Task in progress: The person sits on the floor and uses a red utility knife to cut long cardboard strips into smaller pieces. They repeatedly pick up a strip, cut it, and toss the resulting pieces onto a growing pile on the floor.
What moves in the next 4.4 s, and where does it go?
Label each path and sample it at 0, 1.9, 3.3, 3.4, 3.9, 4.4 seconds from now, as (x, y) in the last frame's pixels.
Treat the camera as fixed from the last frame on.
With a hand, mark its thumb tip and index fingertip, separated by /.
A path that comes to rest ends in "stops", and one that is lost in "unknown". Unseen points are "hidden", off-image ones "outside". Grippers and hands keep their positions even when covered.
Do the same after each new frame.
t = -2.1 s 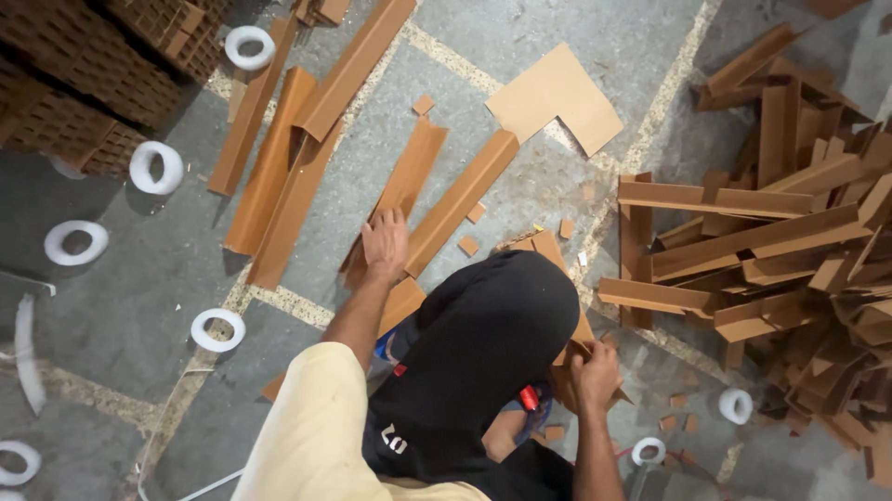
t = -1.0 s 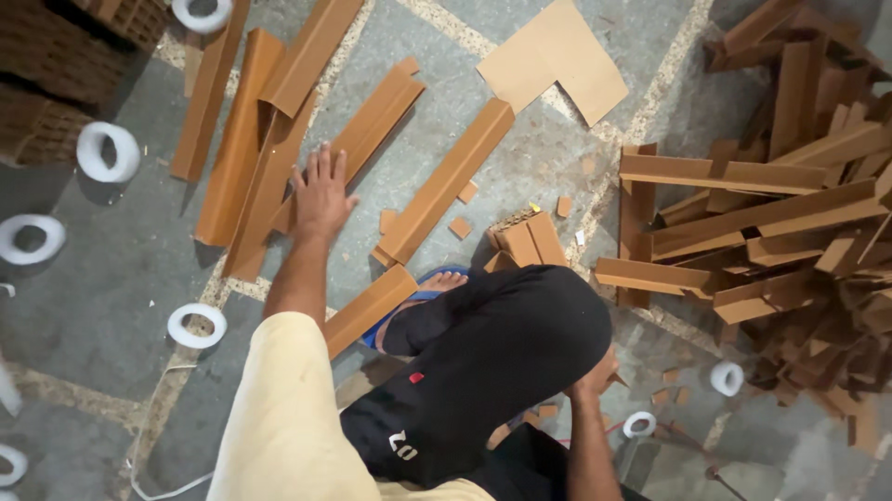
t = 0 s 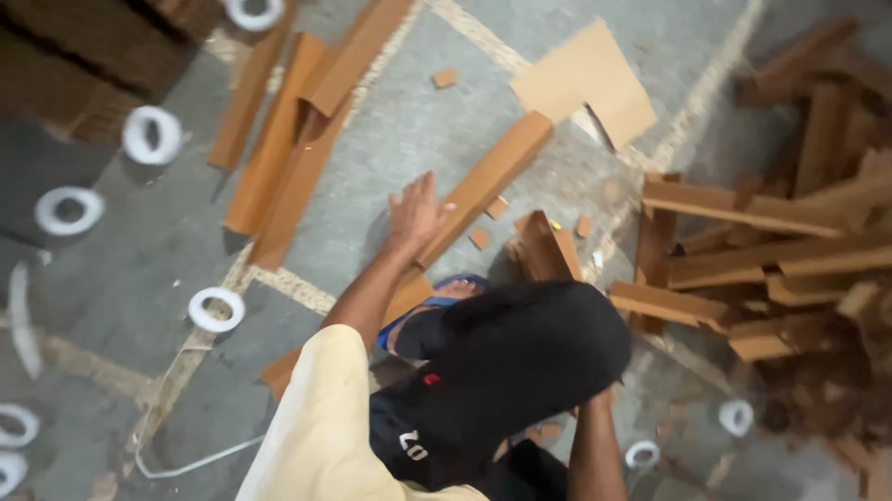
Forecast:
notched brown cardboard angle strip: (555, 257) (549, 307) (547, 273) (546, 276) (537, 279) (537, 273)
brown cardboard angle strip: (298, 181) outside (371, 87) (372, 99) (455, 138) (460, 143)
left hand: (444, 209)/(420, 172) outside (341, 139)/(333, 90) (352, 151)/(331, 104) (428, 201)/(409, 153) (418, 198)/(409, 160)
right hand: (578, 330)/(576, 315) (566, 329)/(579, 320) (556, 302)/(567, 294) (553, 302)/(568, 294) (546, 304)/(556, 293) (541, 301)/(555, 290)

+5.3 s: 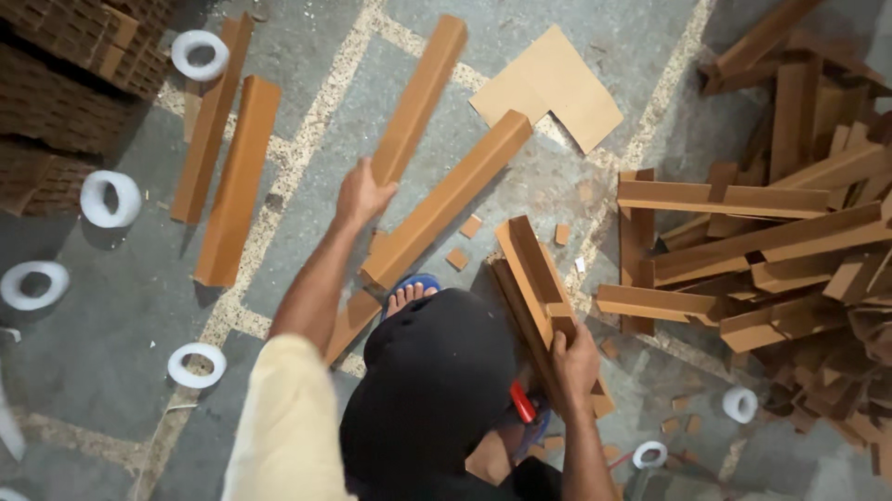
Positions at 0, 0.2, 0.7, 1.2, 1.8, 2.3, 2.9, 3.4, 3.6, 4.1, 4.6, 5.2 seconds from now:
notched brown cardboard angle strip: (551, 306) (551, 304) (558, 299) (561, 304) (559, 310) (551, 308) (552, 313) (555, 313) (594, 334) (598, 392) (559, 362) (550, 332)
brown cardboard angle strip: (210, 120) (210, 120) (210, 120) (220, 96) (340, 216) (316, 203) (358, 168) (457, 176) (467, 184) (592, 168) (566, 339) (567, 330)
orange-brown cardboard angle strip: (237, 181) (237, 181) (238, 174) (302, 188) (302, 188) (315, 209) (362, 178) (457, 182) (466, 193) (492, 229) stops
brown cardboard angle strip: (414, 111) (454, 183) (458, 198) (458, 198) (458, 198) (458, 198) (458, 198) hidden hidden hidden hidden hidden
left hand: (397, 187)/(374, 163) (414, 242)/(397, 223) (279, 204)/(225, 188) (227, 174)/(206, 163) (274, 252)/(277, 255) (308, 268)/(277, 254) (350, 237)/(325, 226) (397, 241)/(385, 222) (408, 242)/(400, 219) (501, 197)/(524, 162) (537, 302)/(539, 299) (499, 265)/(511, 247)
right hand: (562, 335)/(573, 321) (561, 332)/(574, 318) (573, 331)/(574, 319) (563, 342)/(577, 330) (566, 339)/(578, 329) (559, 336)/(569, 326) (555, 338)/(565, 325) (565, 346)/(574, 339) (602, 383)/(612, 364) (609, 423)/(618, 402) (583, 393)/(587, 378) (602, 393)/(628, 387)

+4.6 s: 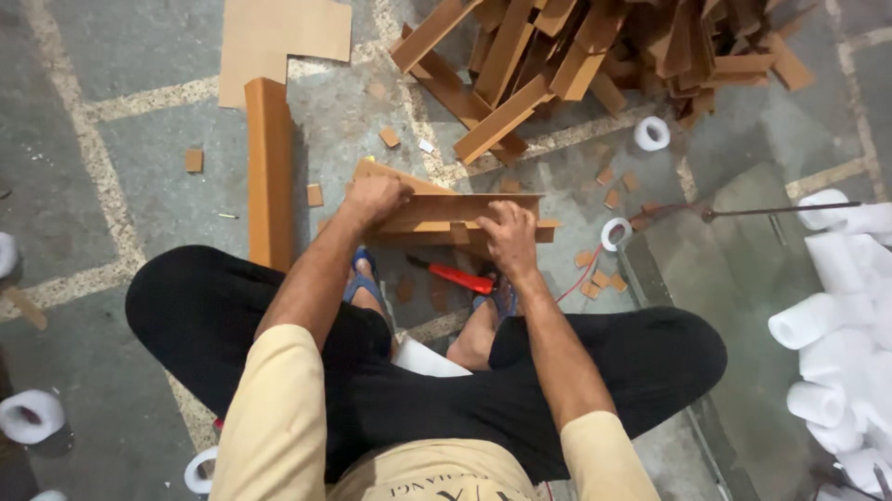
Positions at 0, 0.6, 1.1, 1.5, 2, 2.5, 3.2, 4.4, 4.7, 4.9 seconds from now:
red utility knife: (456, 276) (456, 276) (456, 276) (456, 276) (456, 276) (456, 276) (458, 264) (439, 222) (441, 216) (441, 205)
notched brown cardboard angle strip: (453, 230) (432, 214) (439, 225) (441, 203) (433, 208) (434, 210) (430, 206) stops
brown cardboard angle strip: (446, 209) (432, 202) (440, 211) (440, 191) (433, 194) stops
left hand: (404, 203)/(409, 200) (344, 204)/(335, 183) (347, 209)/(348, 199) (344, 198)/(339, 187) (337, 193)/(335, 187) (411, 195)/(414, 189) (416, 199)/(415, 195) (415, 194)/(419, 189) stops
right hand: (492, 234)/(482, 222) (520, 221)/(530, 198) (526, 227)/(538, 215) (527, 201)/(532, 190) (524, 200)/(529, 197) (527, 206)/(539, 188) (463, 278)/(463, 264) (437, 237)/(450, 231) (441, 233)/(455, 231) (447, 222)/(452, 218)

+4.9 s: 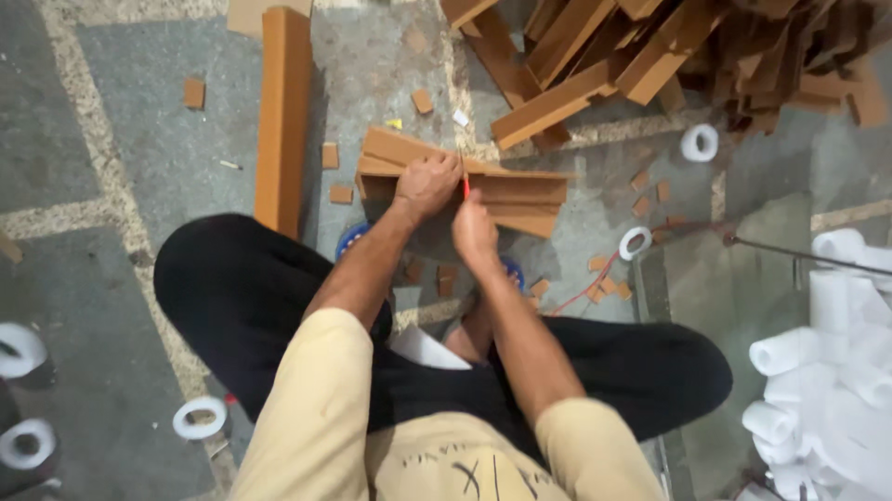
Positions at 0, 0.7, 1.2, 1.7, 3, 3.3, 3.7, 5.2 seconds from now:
red utility knife: (467, 188) (479, 208) (479, 199) (479, 194) (488, 262) stops
notched brown cardboard angle strip: (464, 188) (468, 196) (461, 178) (465, 196) (509, 261) (609, 369) stops
brown cardboard angle strip: (464, 175) (461, 171) (458, 167) (461, 180) (515, 118) (639, 159) (564, 175) outside
orange-brown cardboard angle strip: (284, 121) (284, 121) (284, 121) (284, 121) (284, 121) (284, 121) (284, 121) (297, 151)
left hand: (449, 175)/(450, 167) (452, 173)/(457, 165) (455, 173)/(458, 170) (458, 176)/(460, 171) (470, 208)/(476, 188) (568, 194)/(576, 177) (555, 198)/(553, 209) (307, 200)/(267, 175)
right hand: (467, 204)/(473, 201) (471, 223)/(483, 221) (471, 214)/(484, 214) (471, 205)/(483, 206) (546, 152)/(542, 136) (584, 182)/(585, 171) (567, 198)/(560, 194) (712, 63)/(713, 54)

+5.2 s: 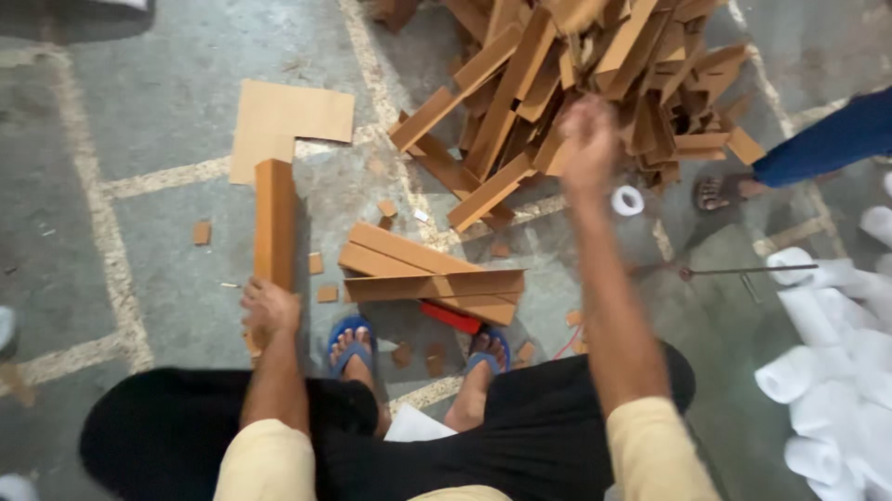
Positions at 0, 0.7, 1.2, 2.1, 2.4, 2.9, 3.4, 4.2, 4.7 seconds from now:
red utility knife: (450, 317) (450, 317) (450, 317) (450, 317) (450, 317) (450, 317) (419, 307) (435, 265) (429, 266)
notched brown cardboard angle strip: (435, 285) (424, 301) (436, 274) (418, 269) (429, 271) (427, 261) (404, 249) (414, 246) (410, 243)
orange-brown cardboard angle strip: (275, 250) (408, 209) (427, 255) (423, 257) (428, 260) (435, 258) (429, 251) (430, 239) (433, 241)
left hand: (286, 291)/(249, 275) (356, 238)/(367, 222) (377, 262)/(375, 254) (343, 258)/(336, 241) (340, 255)/(335, 249) (410, 251)/(412, 249) (409, 250)/(411, 248) (410, 242)/(411, 240) (410, 243)/(413, 240)
right hand: (577, 120)/(579, 113) (465, 293)/(458, 279) (484, 267)/(482, 253) (503, 264)/(520, 255) (503, 266)/(518, 258) (508, 266)/(528, 254) (440, 326)/(436, 302) (439, 280)/(448, 265) (434, 284)/(445, 271)

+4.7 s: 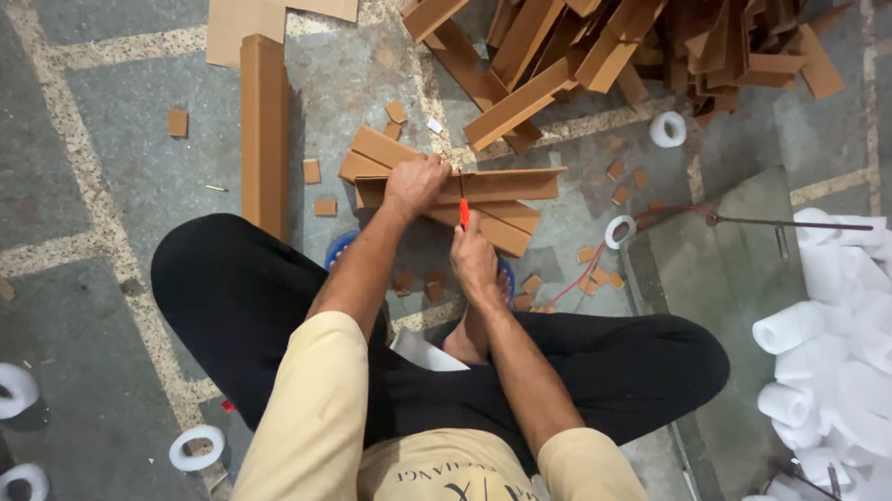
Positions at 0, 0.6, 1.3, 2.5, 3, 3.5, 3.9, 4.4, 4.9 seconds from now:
red utility knife: (464, 210) (462, 208) (454, 181) (474, 207) (469, 186) (470, 252) (444, 248) (467, 263) (467, 263)
notched brown cardboard angle strip: (460, 188) (458, 184) (458, 181) (455, 188) (453, 184) (454, 189) (464, 197) (452, 223) (446, 222)
orange-brown cardboard angle strip: (460, 175) (458, 173) (458, 170) (456, 178) (454, 173) (454, 177) (465, 182) (456, 187) (622, 135)
left hand: (435, 175)/(439, 173) (435, 175)/(440, 170) (438, 176)/(439, 170) (448, 177)/(450, 173) (448, 185)/(449, 178) (451, 173)/(452, 171) (433, 203)/(453, 178) (429, 230)/(442, 207) (549, 185)/(550, 169)
right hand: (458, 226)/(472, 212) (456, 224)/(468, 214) (455, 198)/(466, 197) (467, 224)/(480, 222) (469, 203)/(479, 200) (469, 265)/(480, 259) (459, 237)/(461, 230) (471, 178)/(464, 178) (565, 165)/(567, 157)

